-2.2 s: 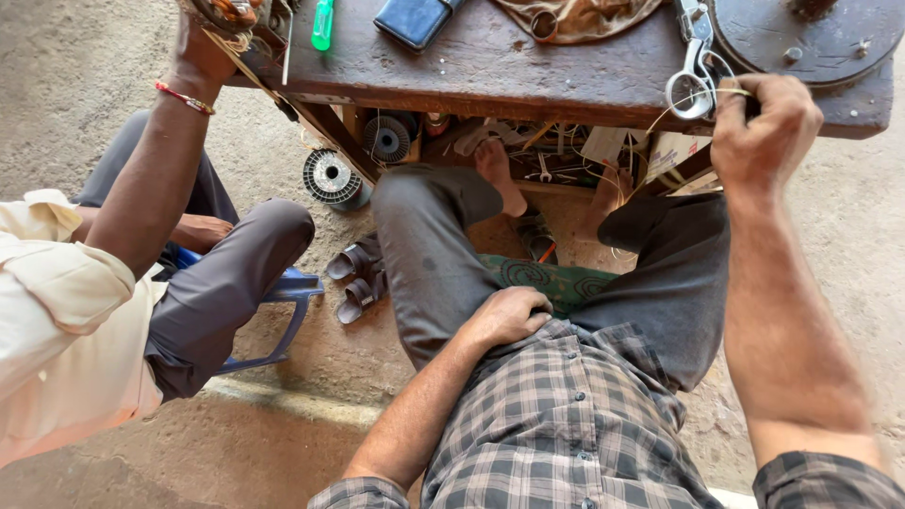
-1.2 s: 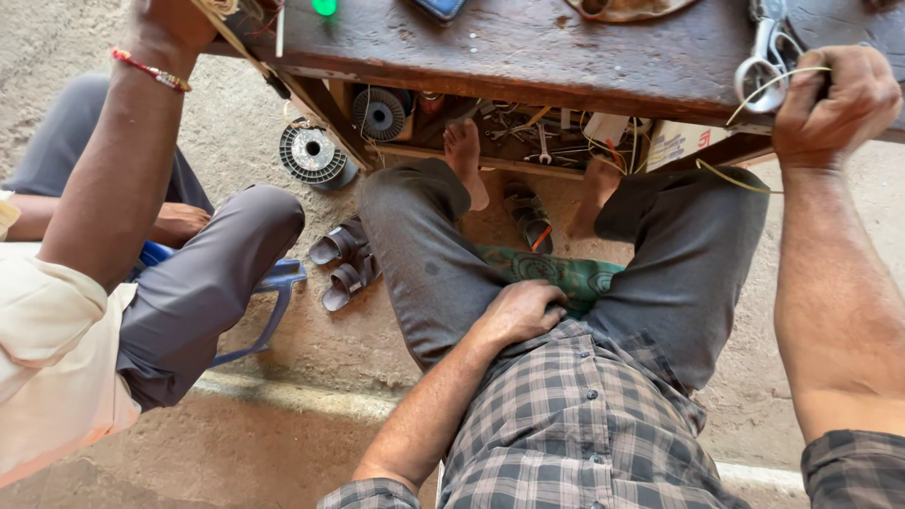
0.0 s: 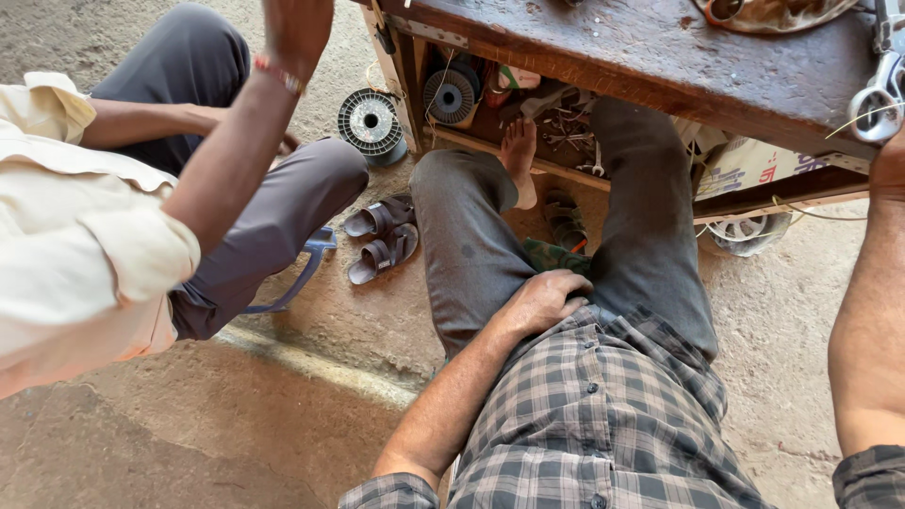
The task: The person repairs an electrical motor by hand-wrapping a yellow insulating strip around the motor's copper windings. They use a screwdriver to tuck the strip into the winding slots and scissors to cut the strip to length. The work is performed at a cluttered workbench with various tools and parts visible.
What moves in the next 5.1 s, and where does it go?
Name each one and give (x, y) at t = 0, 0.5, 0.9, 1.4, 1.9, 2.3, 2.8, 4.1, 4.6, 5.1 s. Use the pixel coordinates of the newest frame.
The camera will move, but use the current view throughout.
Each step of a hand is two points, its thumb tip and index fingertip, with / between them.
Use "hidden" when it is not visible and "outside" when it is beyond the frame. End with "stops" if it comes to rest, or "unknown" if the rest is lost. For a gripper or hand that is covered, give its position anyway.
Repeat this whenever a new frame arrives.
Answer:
left hand: (586, 302)/(590, 288) (593, 304)/(596, 290) (595, 305)/(599, 291) (595, 304)/(598, 291) (604, 307)/(606, 294) stops

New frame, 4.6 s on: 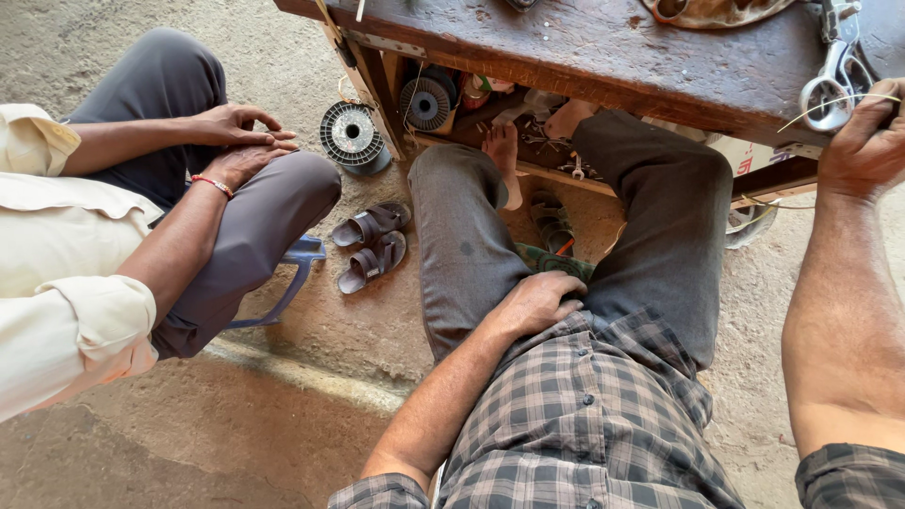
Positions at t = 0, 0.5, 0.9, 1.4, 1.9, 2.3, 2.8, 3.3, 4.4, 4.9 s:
yellow insulating strip: (863, 96) (866, 98) (866, 94) (859, 86) (857, 98) (861, 100) (858, 91) (848, 94) (809, 197) (844, 293)
green-handled screwdriver tool with loop tip: hidden hidden hidden hidden hidden hidden hidden hidden (659, 197) (688, 270)
left hand: (581, 305)/(585, 291) (583, 306)/(585, 292) (584, 303)/(588, 283) (578, 158)/(578, 154) (590, 107)/(597, 92) (610, 104)/(617, 100) (610, 38)/(617, 34) (214, 22)/(232, 15) (662, 222)/(668, 218) (695, 295)/(689, 295)
right hand: (897, 86)/(865, 97) (899, 84)/(873, 90) (886, 88)/(875, 91) (869, 83)/(882, 83) (872, 89)/(879, 96) (872, 94)/(877, 97) (869, 84)/(877, 83) (868, 91)/(869, 93) (875, 195)/(860, 195) (887, 298)/(878, 291)

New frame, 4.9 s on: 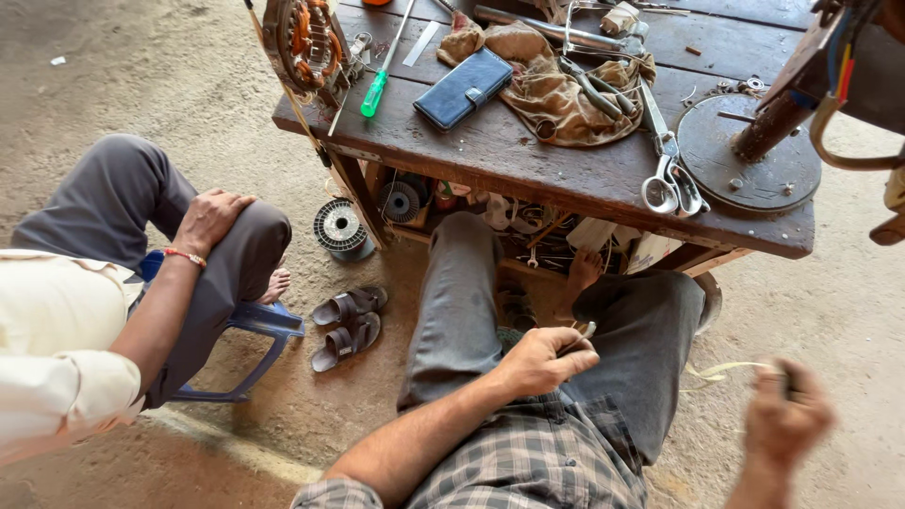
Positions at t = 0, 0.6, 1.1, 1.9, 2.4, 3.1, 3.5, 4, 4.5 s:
yellow insulating strip: (738, 365) (681, 334) (622, 307) (579, 299) (577, 312) (622, 329) (637, 305) (619, 309) (648, 344)
green-handled screwdriver tool with loop tip: (584, 334) (612, 313) (594, 299) (513, 278) (502, 299) (601, 332) (566, 272) (571, 301) (560, 303)
left hand: (590, 356)/(589, 357) (648, 340)/(663, 285) (626, 318)/(642, 304) (511, 220)/(538, 230) (500, 241)/(521, 261) (619, 335)/(639, 314) (601, 290)/(608, 279) (615, 312)/(622, 282) (613, 316)/(627, 299)
right hand: (770, 368)/(765, 363) (717, 349)/(703, 336) (633, 330)/(643, 327) (605, 353)/(591, 338) (631, 373)/(623, 361) (639, 343)/(627, 335) (651, 337)/(633, 329) (622, 331)/(619, 320) (614, 337)/(627, 320)

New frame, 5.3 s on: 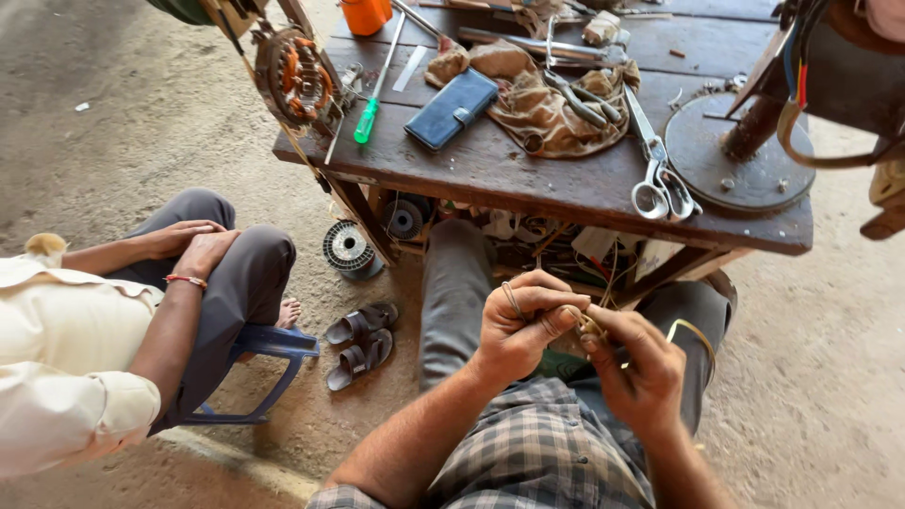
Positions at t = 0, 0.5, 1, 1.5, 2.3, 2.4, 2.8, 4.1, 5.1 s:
yellow insulating strip: (590, 324) (567, 304) (531, 269) (520, 255) (563, 237) (562, 233) (568, 232) (586, 232) (587, 226)
green-handled screwdriver tool with loop tip: (515, 304) (498, 300) (468, 261) (465, 249) (512, 228) (511, 226) (524, 229) (530, 210) (536, 224)
left hand: (574, 313)/(582, 302) (555, 307)/(561, 296) (527, 273)/(529, 259) (518, 254)/(520, 247) (554, 217)/(555, 220) (550, 214)/(553, 216) (557, 200)/(568, 200) (583, 203)/(587, 194) (582, 218)/(593, 204)
right hand: (587, 333)/(592, 310) (560, 316)/(570, 291) (531, 278)/(532, 262) (519, 267)/(521, 255) (565, 246)/(560, 251) (563, 243)/(558, 248) (575, 225)/(571, 223) (589, 235)/(582, 227) (604, 242)/(591, 235)

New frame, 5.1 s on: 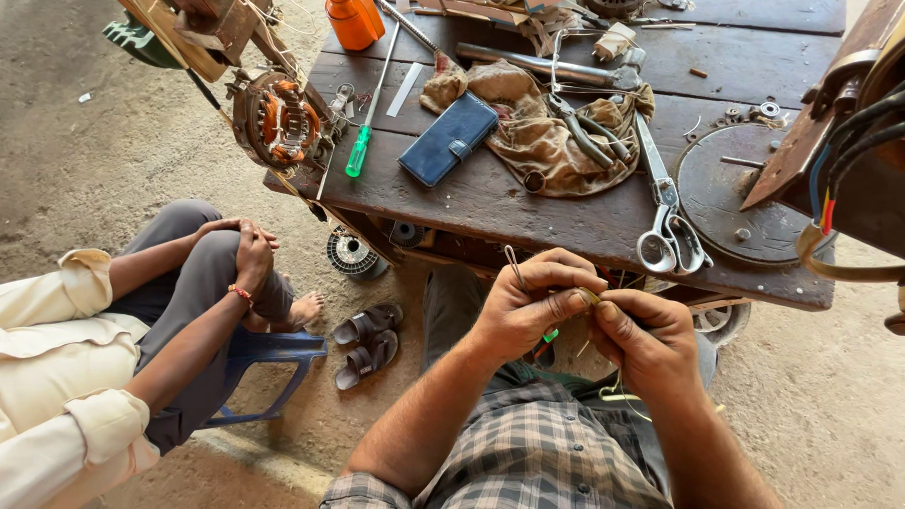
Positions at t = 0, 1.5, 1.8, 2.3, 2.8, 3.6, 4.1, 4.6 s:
yellow insulating strip: (590, 300) (616, 283) (644, 278) (677, 337) (631, 284) (653, 297) (642, 301) (699, 244)
green-handled screwdriver tool with loop tip: (534, 304) (565, 299) (593, 300) (637, 351) (759, 401) (767, 321) (721, 303) (735, 278)
left hand: (583, 301)/(596, 286) (579, 247)/(596, 249) (599, 239)/(617, 243) (592, 227)/(611, 236) (551, 211)/(571, 214) (629, 266)/(646, 260) (655, 257)/(679, 251) (705, 253)/(727, 245)
right hand: (609, 311)/(595, 300) (604, 323)/(619, 306) (598, 339)/(626, 302) (653, 391)/(683, 370) (764, 456)/(836, 451) (718, 375)/(757, 374) (677, 348)/(695, 336) (688, 326)/(686, 310)

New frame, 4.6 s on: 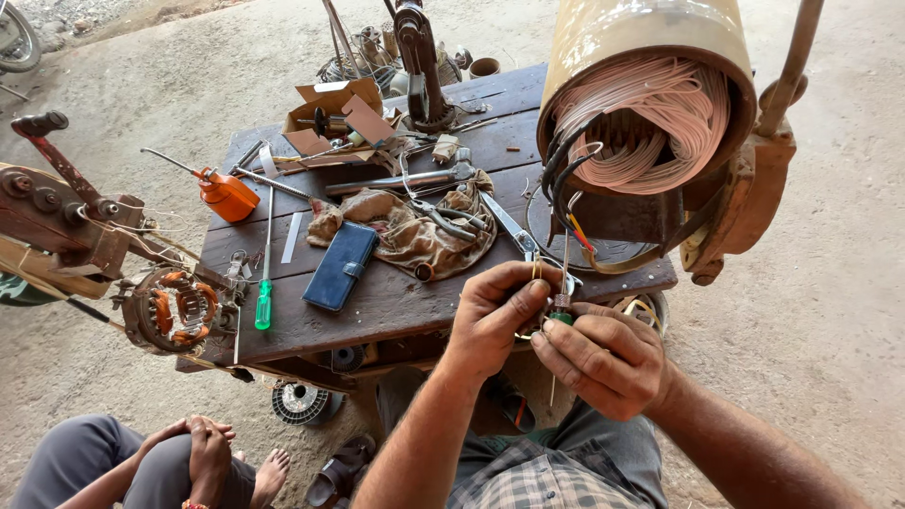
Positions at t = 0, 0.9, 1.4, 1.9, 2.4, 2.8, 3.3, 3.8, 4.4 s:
yellow insulating strip: (534, 283) (527, 254) (512, 229) (500, 242) (492, 266) (524, 300) (664, 218) (651, 208) (647, 200)
green-handled screwdriver tool with loop tip: (561, 300) (566, 284) (548, 265) (545, 249) (545, 239) stops
left hand: (541, 288)/(553, 276) (552, 261)/(558, 251) (537, 240)/(548, 233) (522, 247)/(536, 242) (528, 263)/(544, 235) (530, 262)/(549, 236) (539, 257)/(549, 233) (548, 260)/(548, 230) (552, 261)/(545, 228)
right hand: (552, 348)/(540, 338) (549, 330)/(549, 326) (528, 316)/(522, 302) (527, 299)/(521, 285) (570, 299)/(577, 291) (556, 328)/(557, 305) (694, 264)/(713, 243) (670, 248)/(690, 234) (665, 234)/(683, 221)

